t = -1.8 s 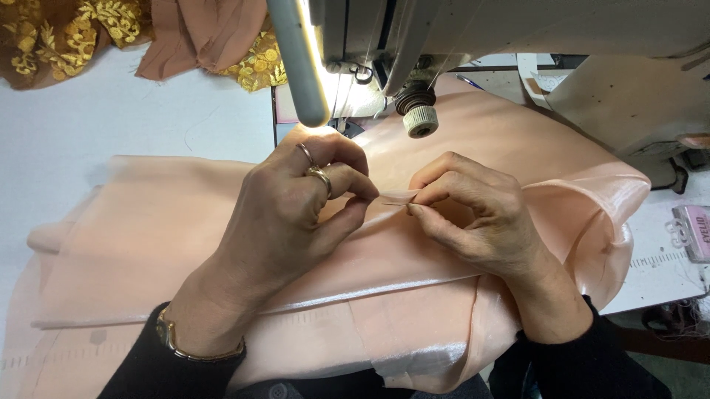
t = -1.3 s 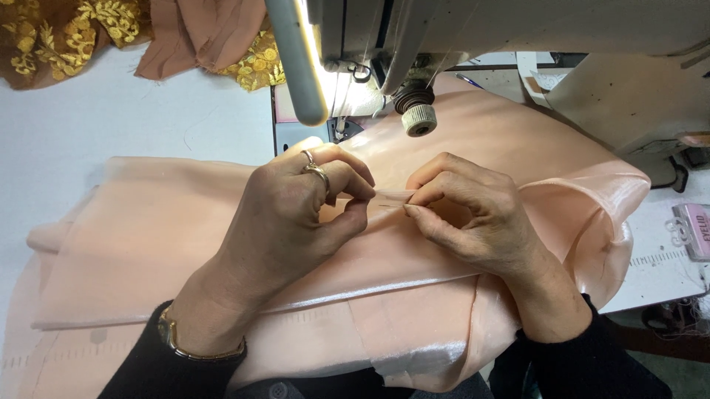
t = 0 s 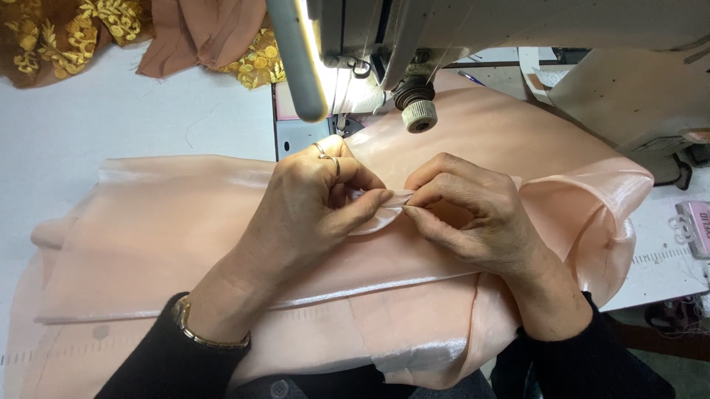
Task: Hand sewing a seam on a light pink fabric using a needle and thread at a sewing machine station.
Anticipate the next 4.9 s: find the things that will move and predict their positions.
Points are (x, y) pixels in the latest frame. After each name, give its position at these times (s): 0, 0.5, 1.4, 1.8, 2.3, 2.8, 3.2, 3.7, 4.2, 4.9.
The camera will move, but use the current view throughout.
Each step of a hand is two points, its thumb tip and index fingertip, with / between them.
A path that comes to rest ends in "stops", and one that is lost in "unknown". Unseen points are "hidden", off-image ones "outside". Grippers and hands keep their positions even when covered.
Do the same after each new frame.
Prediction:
hand sewing needle: (396, 206) (398, 207) (403, 205) (405, 207) (404, 209) stops
left hand: (387, 195)/(376, 199) (387, 194)/(380, 193) (389, 200)/(389, 190) (388, 197)/(383, 196) (390, 195)/(385, 209) (392, 206)/(380, 212) (395, 203)/(387, 192) (403, 203)/(390, 201) (403, 210)/(387, 208) (392, 205)/(379, 208)
right hand: (406, 205)/(413, 209) (408, 206)/(415, 211) (409, 207)/(413, 211) (408, 207)/(412, 210) (410, 212)/(418, 220) (413, 213)/(413, 217) (413, 213)/(415, 219) (415, 213)/(417, 219) (416, 214)/(414, 220) (415, 212)/(423, 223)

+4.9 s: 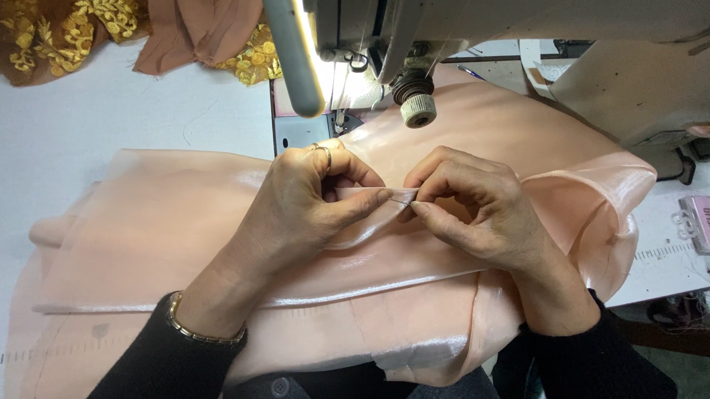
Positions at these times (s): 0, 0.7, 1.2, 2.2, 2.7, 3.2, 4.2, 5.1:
hand sewing needle: (403, 202) (404, 198) (399, 191) (410, 192) (410, 191) (410, 193) (413, 198) (423, 194)
left hand: (389, 194)/(376, 197) (388, 193)/(370, 198) (383, 197)/(381, 199) (406, 206)/(382, 204) (387, 197)/(380, 197) (382, 195)/(370, 197) (397, 193)/(391, 195) (386, 196)/(382, 183)
right hand: (412, 201)/(420, 212) (411, 198)/(418, 210) (407, 190)/(424, 205) (420, 191)/(434, 203) (417, 190)/(437, 203) (425, 191)/(440, 202) (421, 199)/(426, 202) (438, 191)/(464, 196)

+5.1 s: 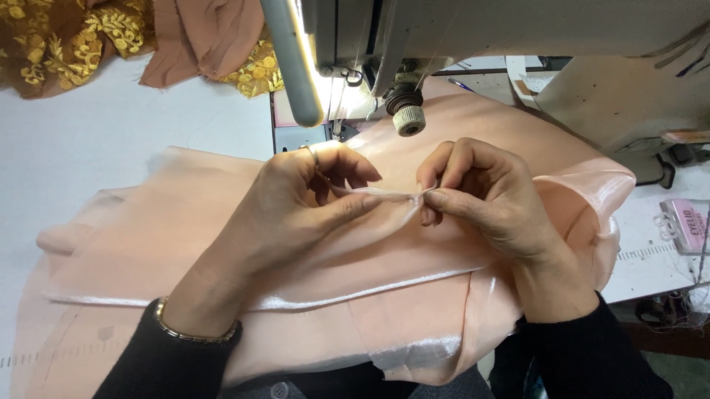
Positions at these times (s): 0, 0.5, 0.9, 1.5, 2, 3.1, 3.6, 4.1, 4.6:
left hand: (379, 200)/(375, 188) (373, 190)/(375, 180) (378, 192)/(367, 187) (378, 197)/(368, 184) (372, 191)/(371, 177) (373, 197)/(369, 196) (370, 197)/(366, 199) (360, 199)/(364, 199) (387, 203)/(386, 197)

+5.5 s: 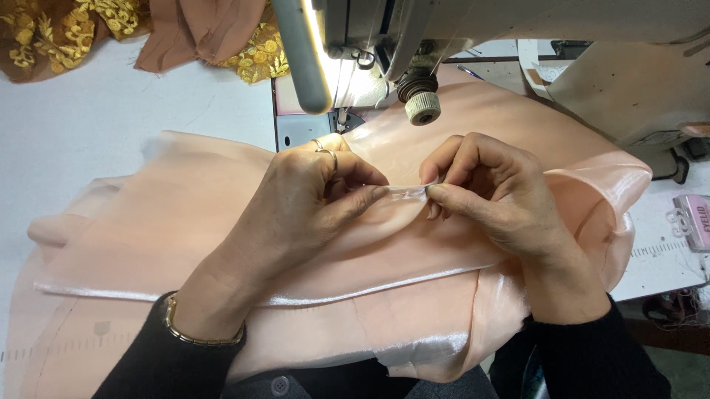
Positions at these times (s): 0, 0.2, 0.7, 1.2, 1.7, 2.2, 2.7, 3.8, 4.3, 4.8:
left hand: (375, 191)/(381, 191) (374, 190)/(377, 194) (385, 189)/(374, 202) (393, 195)/(393, 195) (379, 189)/(373, 204) (400, 198)/(391, 205) (377, 176)/(377, 180) (372, 187)/(370, 183) (376, 194)/(366, 194) (377, 196)/(373, 195)
right hand: (430, 190)/(451, 195) (429, 190)/(449, 195) (421, 186)/(440, 196) (420, 188)/(442, 195) (429, 186)/(454, 194) (426, 193)/(447, 199) (442, 189)/(464, 194) stops

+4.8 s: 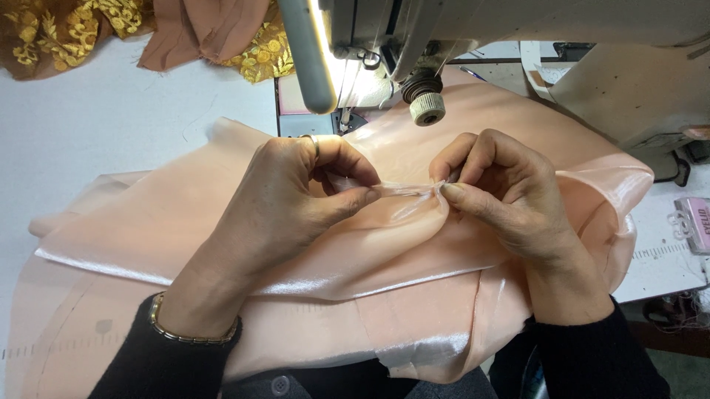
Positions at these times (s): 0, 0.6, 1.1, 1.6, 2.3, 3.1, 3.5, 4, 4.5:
left hand: (378, 193)/(375, 192) (374, 190)/(373, 191) (375, 196)/(373, 200) (377, 193)/(379, 189) (373, 198)/(376, 200) (394, 190)/(389, 196) (389, 199)/(389, 200) (398, 202)/(394, 199) (402, 203)/(398, 181)

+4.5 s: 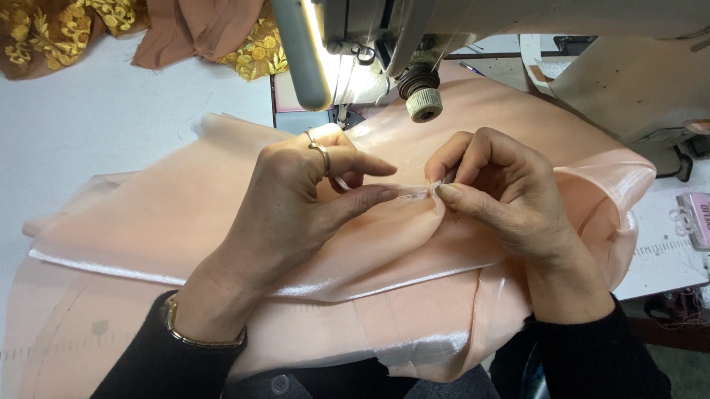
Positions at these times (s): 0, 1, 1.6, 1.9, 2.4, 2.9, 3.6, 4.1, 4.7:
left hand: (399, 197)/(394, 174) (396, 190)/(393, 189) (389, 189)/(384, 191) (389, 189)/(390, 185) (396, 190)/(388, 181) (395, 193)/(388, 188) (390, 192)/(385, 190) (382, 184)/(383, 188) (384, 190)/(389, 178)

